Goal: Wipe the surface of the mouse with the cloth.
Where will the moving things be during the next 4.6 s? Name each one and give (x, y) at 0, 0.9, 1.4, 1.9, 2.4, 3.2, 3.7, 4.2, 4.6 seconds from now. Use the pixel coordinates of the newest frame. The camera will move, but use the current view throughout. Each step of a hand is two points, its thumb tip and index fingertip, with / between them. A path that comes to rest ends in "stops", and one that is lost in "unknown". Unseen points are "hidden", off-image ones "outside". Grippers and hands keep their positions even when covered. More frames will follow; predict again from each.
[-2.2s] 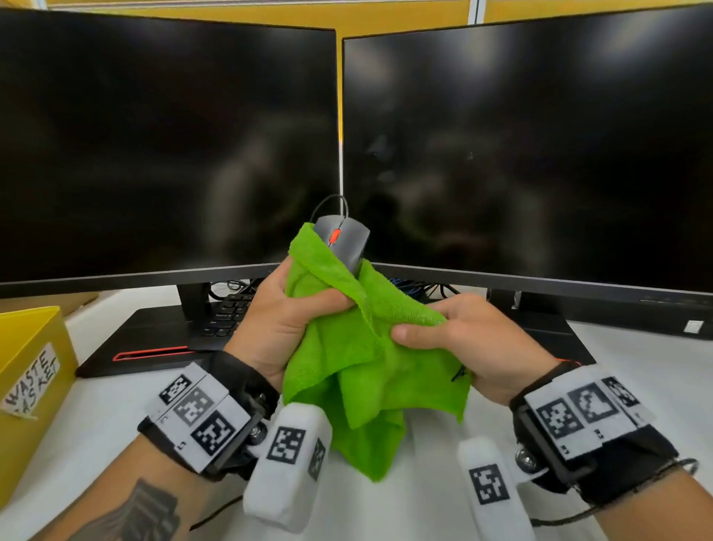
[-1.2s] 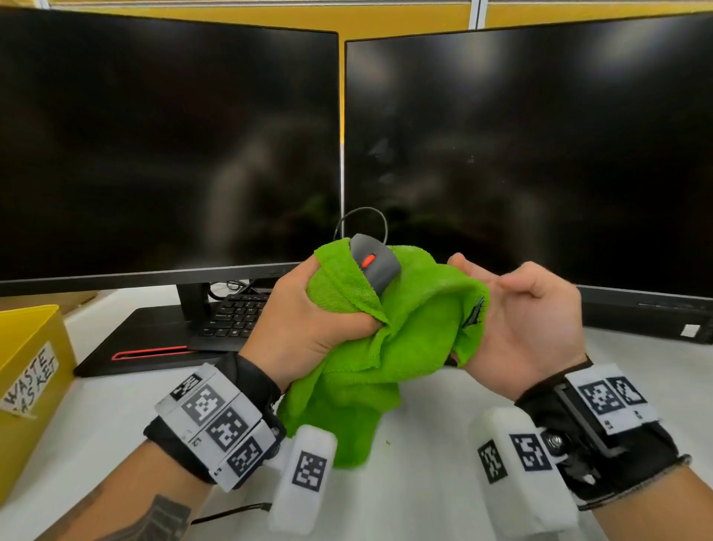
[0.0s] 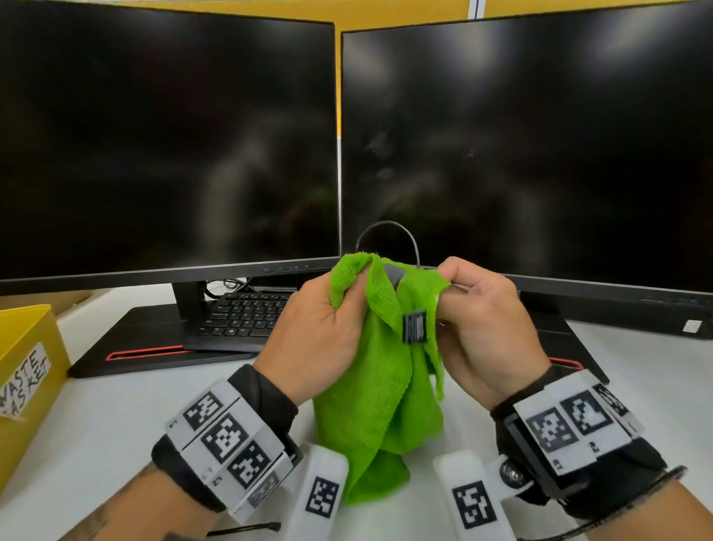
dark gray wired mouse: (393, 277) hidden hidden (391, 293) (381, 281) (400, 291) (379, 261) (396, 268) (416, 281)
green microfiber cloth: (379, 363) (376, 367) (380, 376) (373, 358) (368, 345) (398, 366) (400, 344) (405, 375) (406, 393)
left hand: (373, 263)/(396, 280) (388, 284)/(382, 309) (392, 288)/(355, 334) (362, 260)/(343, 315) (334, 252)/(350, 294) (425, 361)/(415, 274) (397, 337)/(374, 256) (413, 339)/(416, 284) (412, 352)/(429, 271)
right hand: (406, 303)/(425, 295) (413, 310)/(402, 275) (408, 313)/(408, 273) (415, 307)/(418, 265) (408, 314)/(422, 275) (422, 283)/(431, 269) (471, 291)/(454, 231) (456, 301)/(410, 253) (445, 273)/(407, 256)

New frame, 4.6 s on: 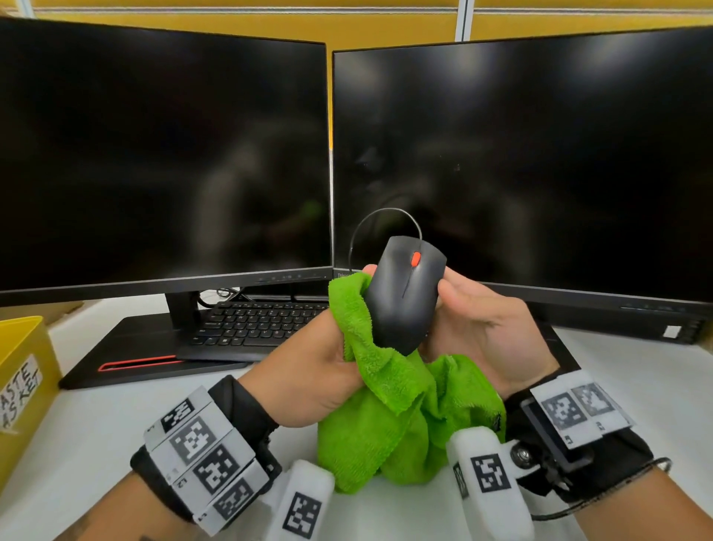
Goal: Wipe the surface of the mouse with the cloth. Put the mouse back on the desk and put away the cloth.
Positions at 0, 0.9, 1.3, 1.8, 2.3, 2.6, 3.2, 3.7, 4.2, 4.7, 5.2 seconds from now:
dark gray wired mouse: (404, 292) (468, 289) (482, 288) (512, 312) (523, 357) (510, 359) (500, 361) (507, 357) (498, 353) (495, 353) hidden
green microfiber cloth: (396, 402) (382, 374) (379, 378) (380, 381) (379, 382) (379, 382) (379, 381) (380, 383) (378, 383) (381, 385) (385, 373)
left hand: (402, 361)/(417, 283) (348, 322)/(366, 311) (358, 327)/(370, 318) (360, 329)/(372, 321) (357, 331)/(373, 326) (355, 331)/(373, 325) (356, 331)/(373, 328) (361, 335)/(376, 329) (360, 335)/(373, 332) (362, 337)/(378, 333) (368, 330)/(377, 317)
right hand: (433, 284)/(397, 267) (457, 282)/(457, 260) (456, 328)/(501, 278) (494, 337)/(525, 308) (487, 335)/(530, 339) (469, 339)/(521, 320) (461, 344)/(511, 320) (482, 310)/(532, 307) (507, 370)/(494, 345) (499, 365)/(489, 335) (407, 346)/(410, 314)

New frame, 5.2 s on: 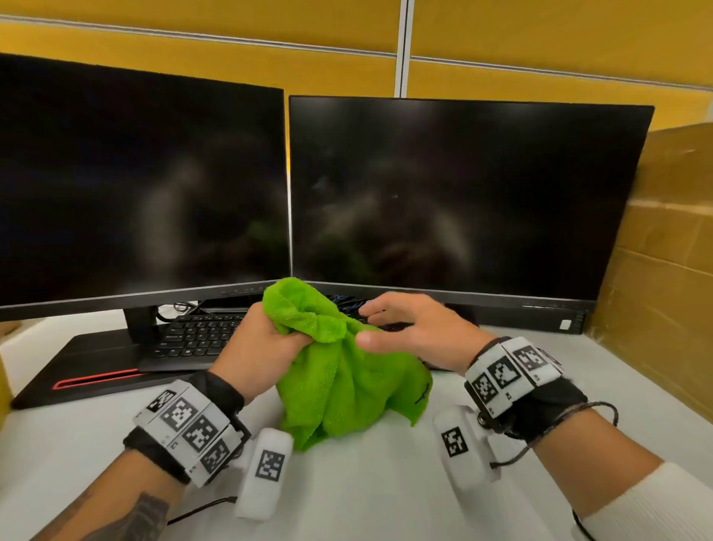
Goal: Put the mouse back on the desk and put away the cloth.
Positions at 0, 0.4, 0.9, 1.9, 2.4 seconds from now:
green microfiber cloth: (340, 366) (329, 304) (221, 285) outside outside
yellow plastic waste basket: (3, 396) (3, 396) (3, 396) (3, 396) outside
left hand: (325, 331)/(332, 320) (333, 321)/(319, 274) (193, 289)/(188, 248) outside outside
right hand: (356, 341)/(360, 317) (364, 320)/(347, 298) (267, 259)/(255, 265) outside outside

